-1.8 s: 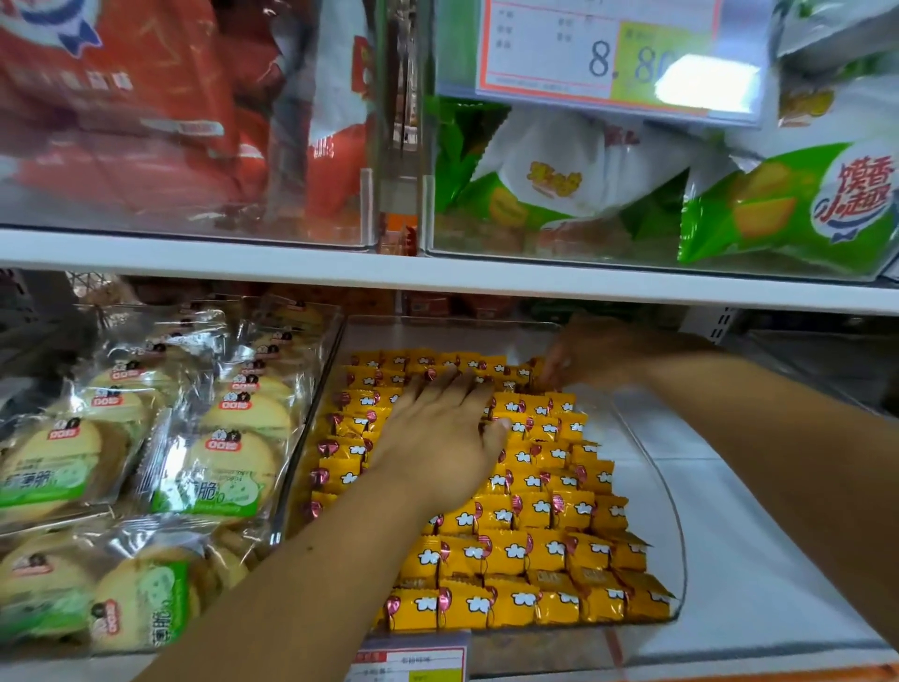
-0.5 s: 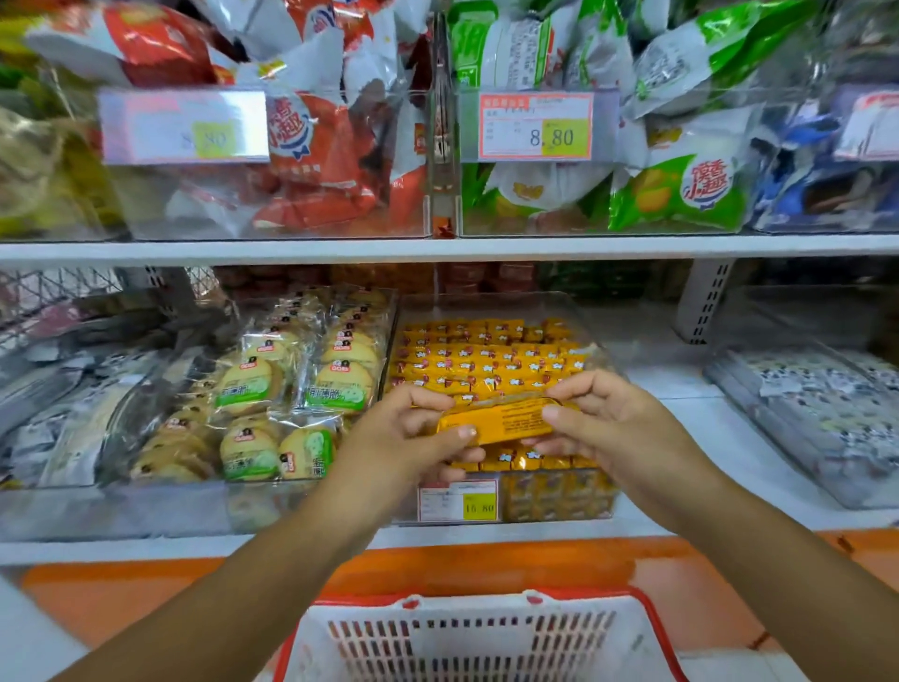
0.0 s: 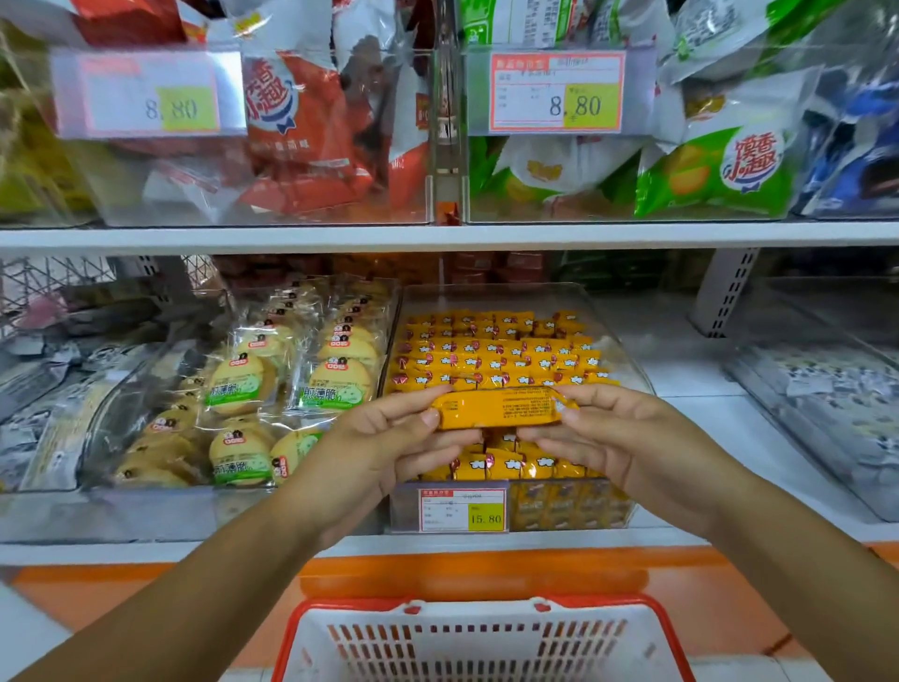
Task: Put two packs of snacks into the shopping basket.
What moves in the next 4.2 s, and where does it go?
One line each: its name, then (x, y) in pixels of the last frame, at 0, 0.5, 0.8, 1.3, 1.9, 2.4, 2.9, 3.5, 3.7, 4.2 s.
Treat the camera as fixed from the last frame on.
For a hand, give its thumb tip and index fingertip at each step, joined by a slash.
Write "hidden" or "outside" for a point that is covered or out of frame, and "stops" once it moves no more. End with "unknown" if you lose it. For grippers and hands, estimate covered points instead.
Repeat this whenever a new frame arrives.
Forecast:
small yellow snack pack: (497, 408) (506, 409) (506, 408) (506, 410) (506, 413) (506, 409) (505, 405) (526, 418) (567, 368) (556, 314)
left hand: (436, 419)/(456, 384) (432, 406)/(428, 393) (442, 410)/(447, 398) (435, 416)/(444, 400) (441, 416)/(432, 429) (446, 413)/(447, 394) (443, 422)/(449, 391) (462, 421)/(477, 423) (498, 398)/(501, 371) (525, 356)/(506, 322)
right hand: (560, 415)/(539, 393) (573, 405)/(581, 401) (567, 406)/(558, 401) (575, 413)/(557, 399) (569, 413)/(564, 418) (561, 422)/(554, 398) (569, 428)/(554, 385) (569, 406)/(557, 402) (597, 357)/(603, 342) (552, 322)/(554, 308)

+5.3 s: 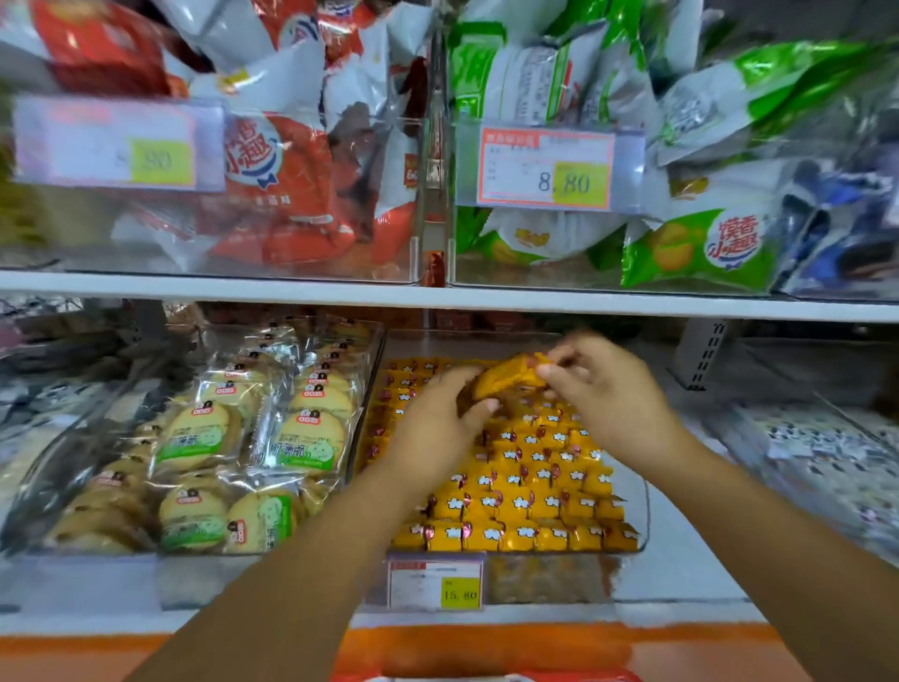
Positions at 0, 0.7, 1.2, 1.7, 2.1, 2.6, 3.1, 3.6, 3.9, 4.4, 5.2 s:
small yellow snack pack: (510, 377) (475, 511) (476, 499) (471, 511) (478, 517) (477, 508) (480, 510) (477, 519) (473, 504) (493, 514) (520, 361)
left hand: (493, 398)/(483, 368) (394, 538)/(415, 490) (400, 502)/(417, 474) (394, 496)/(402, 498) (441, 537)/(431, 493) (400, 508)/(415, 477) (409, 528)/(419, 466) (412, 498)/(400, 479) (417, 513)/(420, 469) (428, 515)/(441, 507) (486, 413)/(467, 379)
right hand: (541, 366)/(543, 370) (539, 509)/(522, 482) (547, 495)/(548, 508) (537, 501)/(541, 494) (531, 526)/(533, 489) (553, 523)/(535, 503) (547, 514)/(545, 517) (544, 508)/(541, 483) (530, 539)/(517, 474) (547, 497)/(536, 503) (514, 365)/(508, 342)

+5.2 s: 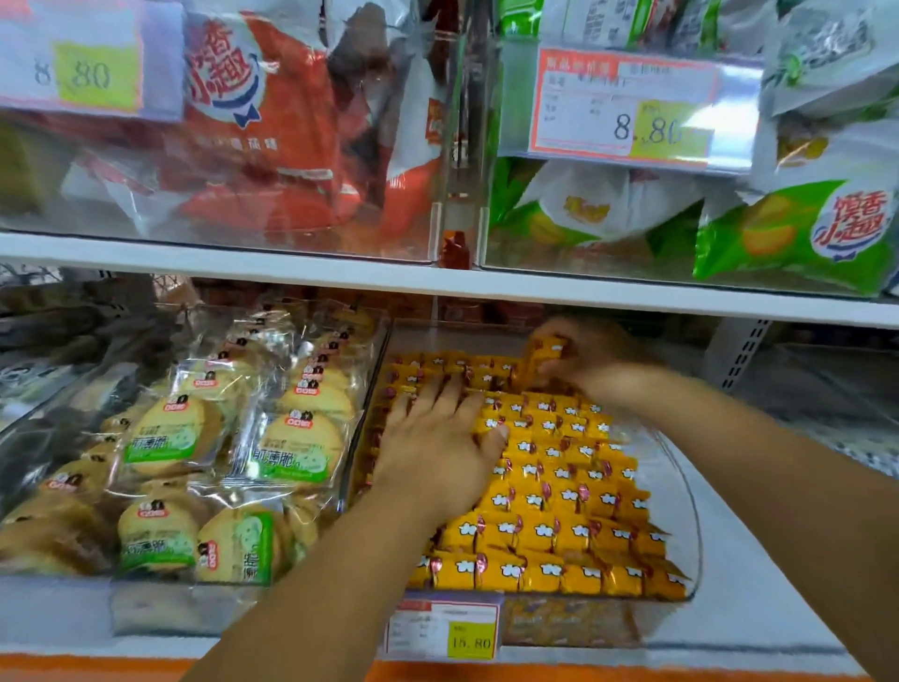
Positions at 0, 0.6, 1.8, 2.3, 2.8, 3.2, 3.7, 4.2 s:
small yellow snack pack: hidden (503, 368) (500, 538) (487, 516) (494, 527) (492, 517) (501, 521) (499, 537)
left hand: (503, 418)/(482, 377) (500, 416)/(476, 368) (430, 592)/(431, 510) (391, 507)/(419, 463) (406, 507)/(418, 497) (407, 528)/(417, 498) (410, 544)/(407, 521) (414, 523)/(410, 503)
right hand: (536, 364)/(529, 337) (503, 354)/(497, 352) (572, 541)/(569, 515) (573, 536)/(546, 504) (577, 526)/(569, 512) (567, 530)/(555, 498) (583, 527)/(565, 511) (576, 519)/(581, 515)

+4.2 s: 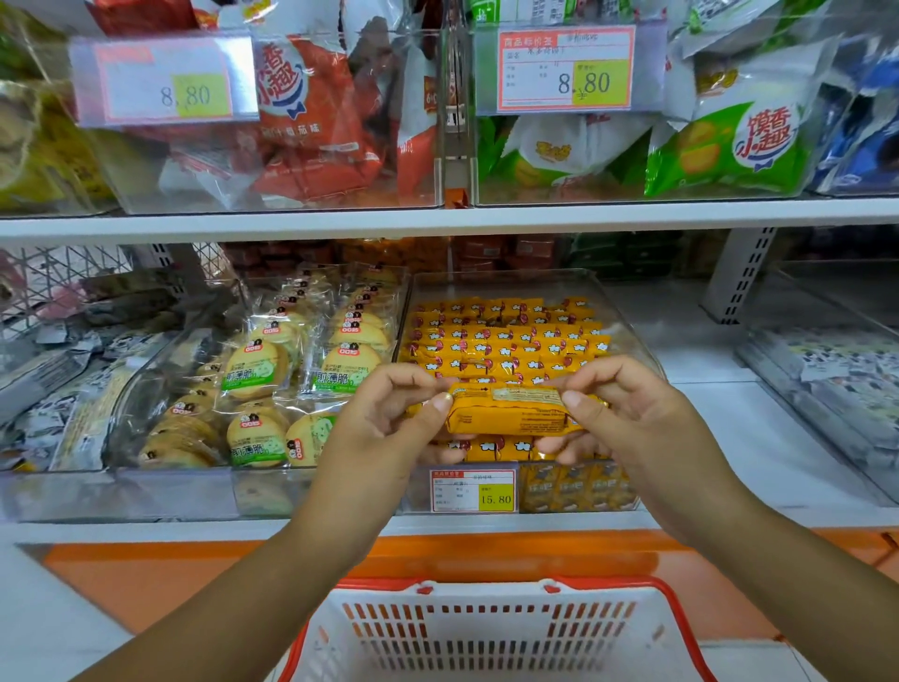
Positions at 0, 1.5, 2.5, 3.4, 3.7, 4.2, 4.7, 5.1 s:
small yellow snack pack: (507, 411) (568, 314) hidden hidden hidden hidden hidden hidden
small yellow snack pack: hidden hidden (489, 315) (511, 376) (505, 421) (499, 406) stops
left hand: (443, 401)/(439, 393) (515, 352)/(496, 300) (498, 350)/(475, 318) (489, 403)/(485, 364) (463, 440)/(459, 407) (443, 429)/(456, 383) (431, 416)/(432, 428) (438, 412)/(448, 400)
right hand: (566, 395)/(569, 391) (583, 311)/(583, 297) (483, 298)/(486, 304) (575, 370)/(577, 364) (550, 415)/(554, 399) (564, 406)/(538, 387) (558, 404)/(567, 415) (560, 409)/(552, 398)

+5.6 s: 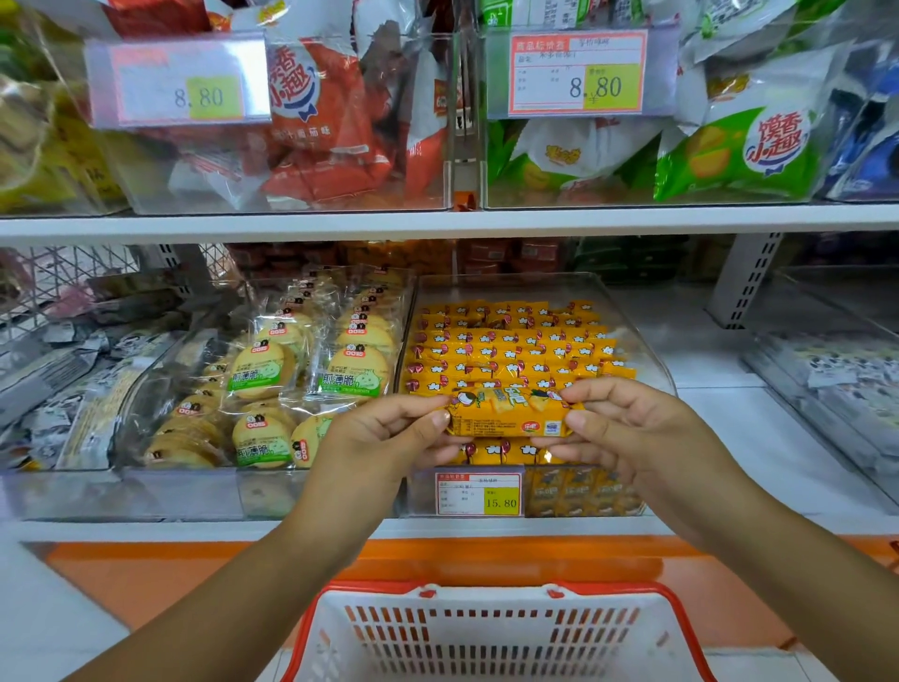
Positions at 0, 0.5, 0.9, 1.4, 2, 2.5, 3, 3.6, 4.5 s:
small yellow snack pack: (507, 413) (512, 413) (511, 413) (507, 418) (524, 412) (498, 293) (488, 318) hidden hidden
small yellow snack pack: hidden hidden hidden hidden hidden hidden hidden (462, 314) (507, 410)
left hand: (436, 419)/(450, 401) (443, 429)/(441, 418) (445, 418)/(435, 395) (452, 434)/(457, 393) (456, 409)/(464, 426) (413, 371)/(415, 358) (412, 374)/(417, 358) (419, 369)/(421, 342) (447, 425)/(453, 398)
right hand: (568, 419)/(556, 397) (575, 421)/(588, 426) (572, 417)/(570, 394) (565, 426)/(549, 391) (557, 402)/(549, 391) (502, 282)/(501, 261) (494, 314)/(495, 331) (480, 303)/(470, 297) (562, 406)/(559, 399)

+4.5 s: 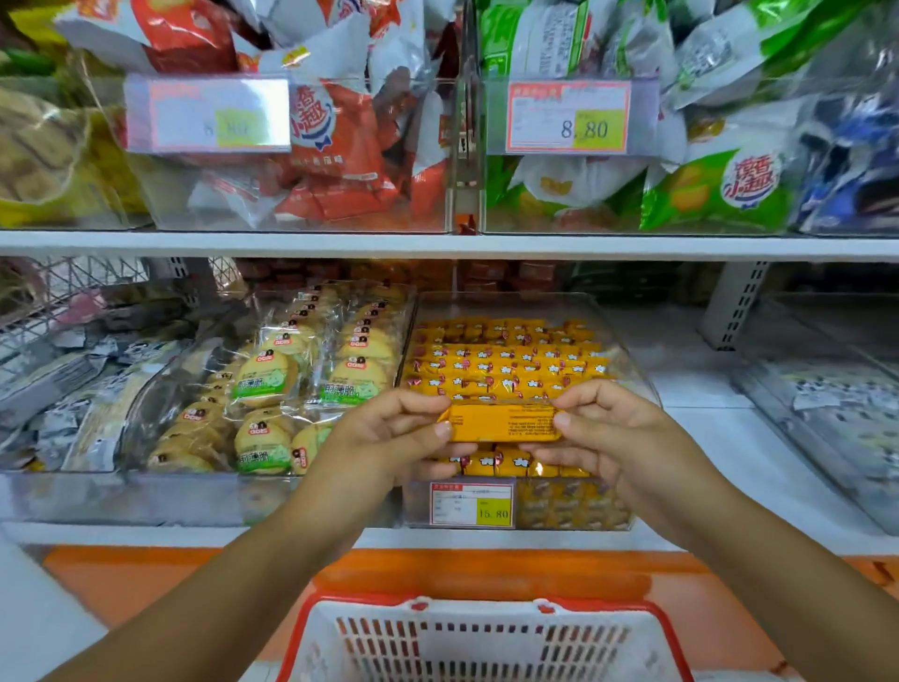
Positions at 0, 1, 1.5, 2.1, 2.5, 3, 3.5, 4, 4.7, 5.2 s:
small yellow snack pack: (500, 422) (497, 417) (500, 412) (496, 413) (500, 423) (494, 424) (500, 422) (494, 313) (477, 340) hidden
left hand: (443, 435)/(449, 409) (430, 410)/(434, 397) (447, 438)/(443, 407) (439, 436)/(439, 398) (438, 428)/(428, 434) (443, 426)/(446, 403) (439, 416)/(456, 411) (410, 387)/(402, 358) stops
right hand: (553, 420)/(550, 413) (557, 416)/(567, 403) (556, 435)/(549, 405) (559, 439)/(542, 396) (559, 423)/(570, 434) (548, 437)/(538, 411) (539, 426)/(530, 399) (504, 312)/(506, 299) (477, 335)/(476, 343) (431, 333)/(430, 338)

